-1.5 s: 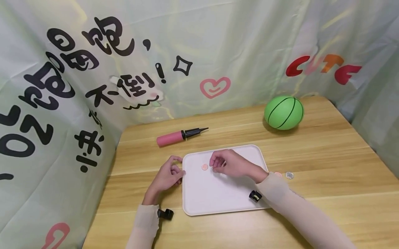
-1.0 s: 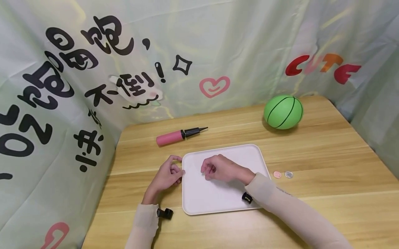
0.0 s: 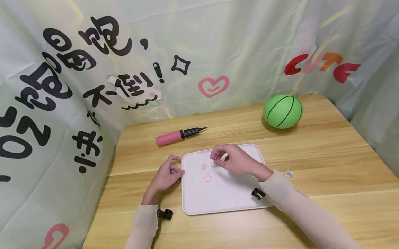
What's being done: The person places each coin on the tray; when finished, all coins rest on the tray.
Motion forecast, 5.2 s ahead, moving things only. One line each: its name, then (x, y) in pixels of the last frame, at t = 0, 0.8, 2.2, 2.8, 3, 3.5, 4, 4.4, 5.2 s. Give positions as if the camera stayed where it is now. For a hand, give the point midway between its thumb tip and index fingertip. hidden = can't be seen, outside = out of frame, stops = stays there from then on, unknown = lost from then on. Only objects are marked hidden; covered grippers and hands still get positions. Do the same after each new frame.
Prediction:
silver coin: (289, 174) hidden hidden (288, 176) (288, 176) (289, 176) (285, 176) (279, 169) (246, 166)
right hand: (217, 162) (246, 159) (281, 171) (290, 177) (291, 178) (293, 178) (290, 176) (284, 170) (251, 165)

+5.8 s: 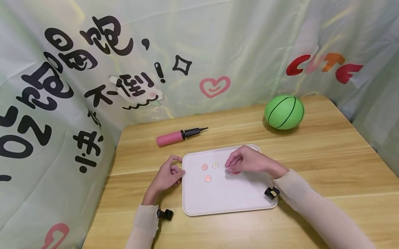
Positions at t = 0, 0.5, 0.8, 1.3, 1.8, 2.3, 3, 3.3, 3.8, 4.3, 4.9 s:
silver coin: (228, 171) (218, 175) stops
right hand: (232, 171) (222, 175) (221, 173) (228, 167) (246, 163) (263, 162) (275, 169) (277, 172) stops

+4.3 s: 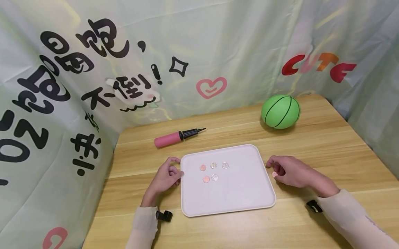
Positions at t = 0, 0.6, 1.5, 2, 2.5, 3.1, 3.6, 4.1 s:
copper coin: (275, 174) (276, 175) (273, 174) hidden hidden (236, 170) (228, 170) (228, 176)
right hand: (274, 173) (274, 174) (274, 176) (270, 171) (254, 170) (240, 171) (232, 170) (230, 170)

